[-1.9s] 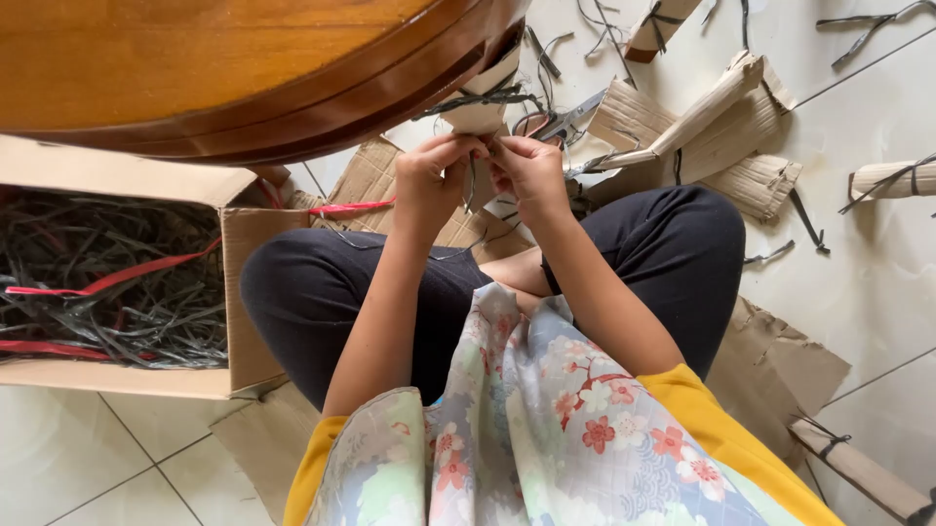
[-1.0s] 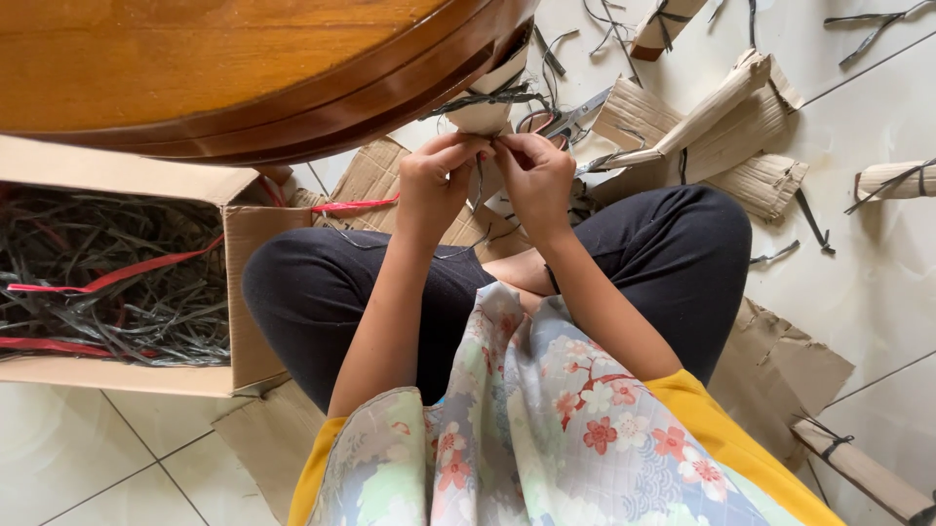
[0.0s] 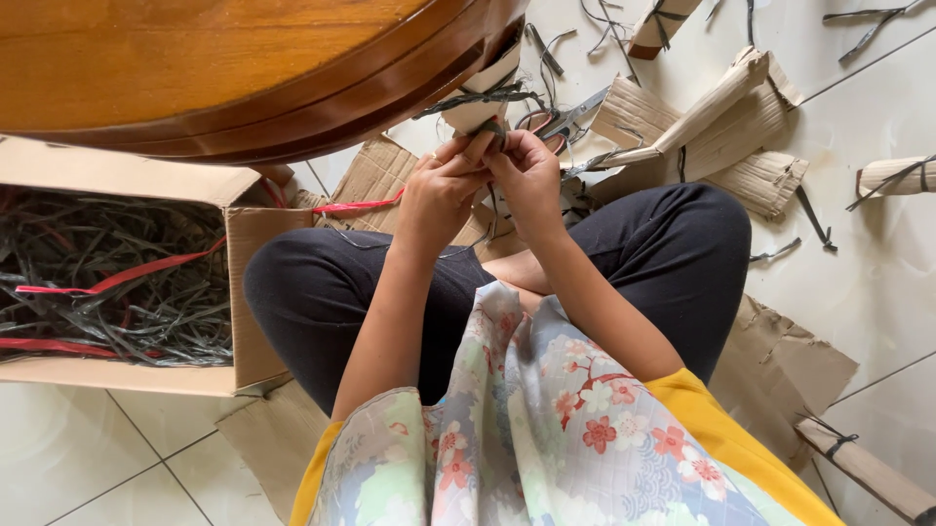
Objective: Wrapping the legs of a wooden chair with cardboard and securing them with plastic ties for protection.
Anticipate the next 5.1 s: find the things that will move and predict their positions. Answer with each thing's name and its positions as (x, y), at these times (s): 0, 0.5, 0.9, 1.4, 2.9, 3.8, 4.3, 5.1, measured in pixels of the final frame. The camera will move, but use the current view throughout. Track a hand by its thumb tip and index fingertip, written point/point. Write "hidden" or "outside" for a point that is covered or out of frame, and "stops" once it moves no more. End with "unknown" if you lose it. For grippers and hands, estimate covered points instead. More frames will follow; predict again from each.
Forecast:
black plastic tie: (494, 137) (494, 152) (487, 148) (482, 132) (489, 130) (478, 155) (485, 145) (484, 142)
left hand: (487, 176)/(497, 174) (474, 169)/(490, 174) (431, 142)/(451, 154) (416, 126)/(421, 135) (479, 141)/(477, 135) (487, 137)/(485, 131) (480, 139)/(475, 134) (475, 149)/(473, 146)
right hand: (487, 153)/(492, 153) (519, 133)/(501, 146) (535, 158)/(511, 178) (520, 112)/(520, 130) (510, 164)/(510, 134) (488, 149)/(503, 168) (483, 156)/(493, 155) (495, 152)/(486, 147)

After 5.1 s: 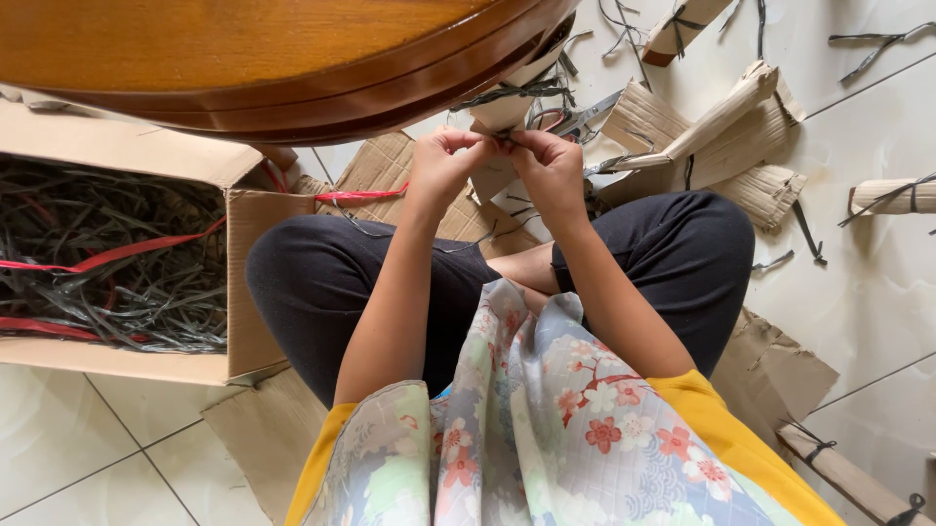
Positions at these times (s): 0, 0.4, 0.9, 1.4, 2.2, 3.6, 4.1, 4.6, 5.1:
black-handled scissors: (579, 120) (579, 120) (579, 120) (579, 120) (579, 120) (603, 112) (646, 126) (626, 149) (638, 128)
black plastic tie: (500, 139) (502, 140) (505, 139) (510, 136) (514, 139) (547, 148) stops
left hand: (493, 145)/(490, 142) (496, 148)/(493, 144) (496, 152)/(493, 142) (506, 142)/(504, 144) (471, 132)/(475, 124) (527, 224)/(522, 206) (579, 195)/(580, 188) (625, 158)/(649, 148) (613, 129)/(628, 113)
right hand: (515, 149)/(506, 144) (511, 140)/(512, 134) (512, 141)/(520, 129) (509, 144)/(520, 129) (541, 145)/(536, 150) (565, 136)/(583, 148) (591, 179)/(597, 152) (604, 194)/(616, 167) (669, 172)/(751, 152)

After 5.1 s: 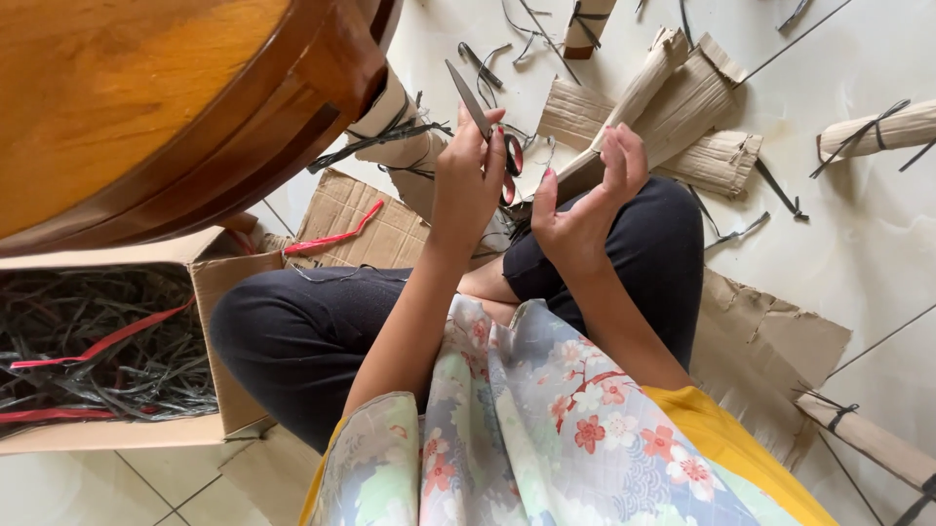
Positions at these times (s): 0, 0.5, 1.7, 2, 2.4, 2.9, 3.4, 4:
black-handled scissors: (490, 136) (538, 163) (520, 209) (511, 223) (480, 212) (479, 209) (470, 206) (464, 238)
left hand: (492, 135)/(503, 116) (557, 175)/(546, 110) (434, 172)/(455, 170) (419, 198)/(441, 211) (421, 208)/(436, 220) (407, 226)/(425, 221) (407, 230)/(421, 225) (469, 252)/(457, 229)
right hand: (551, 165)/(609, 132) (536, 176)/(532, 155) (544, 250)/(522, 248) (534, 259)/(547, 259) (497, 226)/(527, 238) (489, 233)/(529, 232) (481, 233)/(509, 235) (506, 224)/(506, 216)

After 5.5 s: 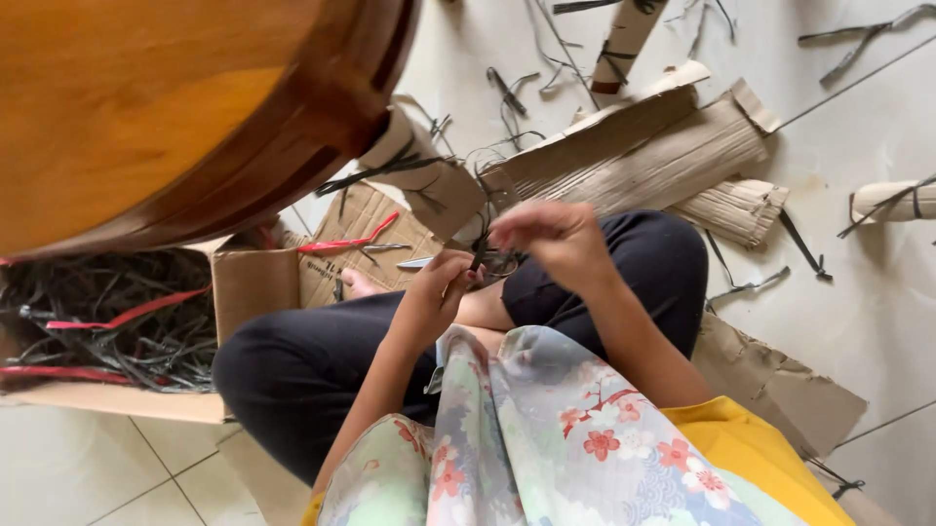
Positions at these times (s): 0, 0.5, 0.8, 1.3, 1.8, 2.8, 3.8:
long black plastic tie: (480, 248) (436, 191) (430, 226) (484, 120) (523, 109) (388, 176) (390, 183)
left hand: (471, 272)/(479, 278) (401, 215)/(417, 227) (422, 226)/(429, 237) (435, 241)/(439, 243) (368, 205)/(356, 187) (363, 198)/(377, 201) (399, 199)/(396, 188)
right hand: (511, 237)/(497, 230) (507, 190)/(469, 161) (435, 218)/(435, 224) (574, 88)/(565, 96) (528, 74)/(517, 82) (454, 162)/(451, 155) (388, 203)/(414, 161)

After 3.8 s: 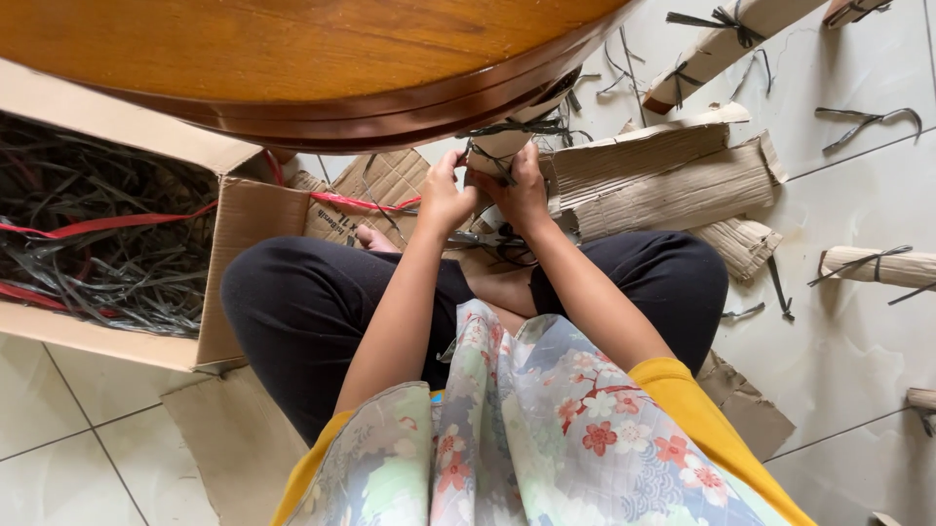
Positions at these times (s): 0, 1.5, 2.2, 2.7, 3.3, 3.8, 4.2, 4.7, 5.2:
long black plastic tie: (471, 158) (517, 185) (495, 186) (478, 170) (457, 164) (458, 178) (459, 176) (467, 176) (517, 175)
left hand: (474, 175)/(472, 165) (489, 211)/(479, 202) (470, 187)/(467, 185) (480, 173)/(463, 164) (427, 177)/(440, 194) (436, 197)/(451, 212) (432, 197)/(447, 210) (437, 205)/(451, 220) (519, 214)/(515, 219)
right hand: (465, 176)/(502, 143) (510, 190)/(516, 181) (514, 172)/(519, 160) (479, 177)/(514, 172) (486, 168)/(513, 161) (478, 163)/(516, 146) (475, 157)/(521, 149) (489, 160)/(530, 144) (512, 192)/(527, 163)

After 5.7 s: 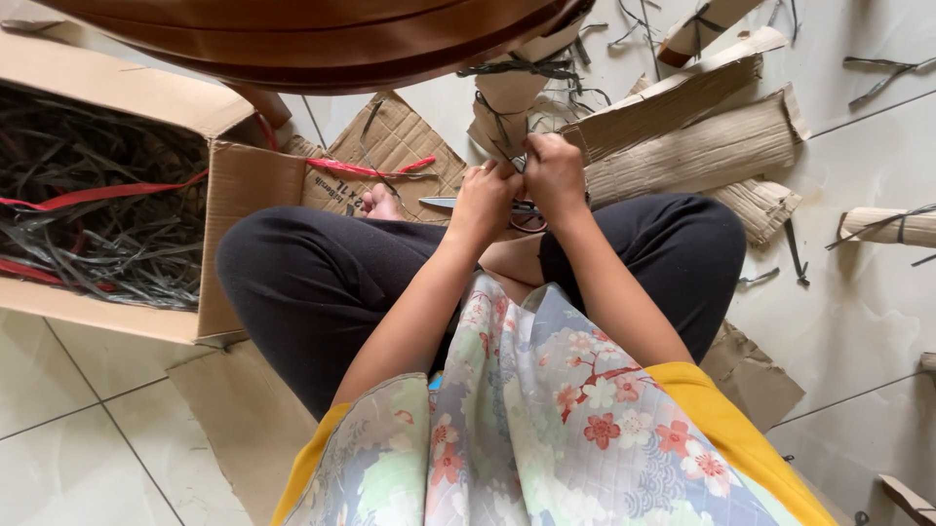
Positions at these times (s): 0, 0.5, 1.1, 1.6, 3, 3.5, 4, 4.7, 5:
long black plastic tie: (513, 156) (522, 152) (520, 155) (525, 151) (517, 160) (512, 150) (512, 153) (518, 145) (514, 137)
left hand: (519, 186)/(516, 196) (514, 183)/(522, 188) (533, 208)/(534, 210) (526, 158)/(520, 158) (519, 156)/(515, 146) (511, 162)/(510, 153) (511, 164)/(507, 155) (470, 139)/(488, 144) (472, 140)/(486, 141)
right hand: (528, 145)/(520, 152) (534, 145)/(525, 151) (530, 175)/(519, 175) (535, 182)/(518, 189) (518, 175)/(524, 163) (511, 142)/(527, 142) (516, 145)/(525, 145) (546, 147)/(535, 154) (544, 122)/(535, 129)

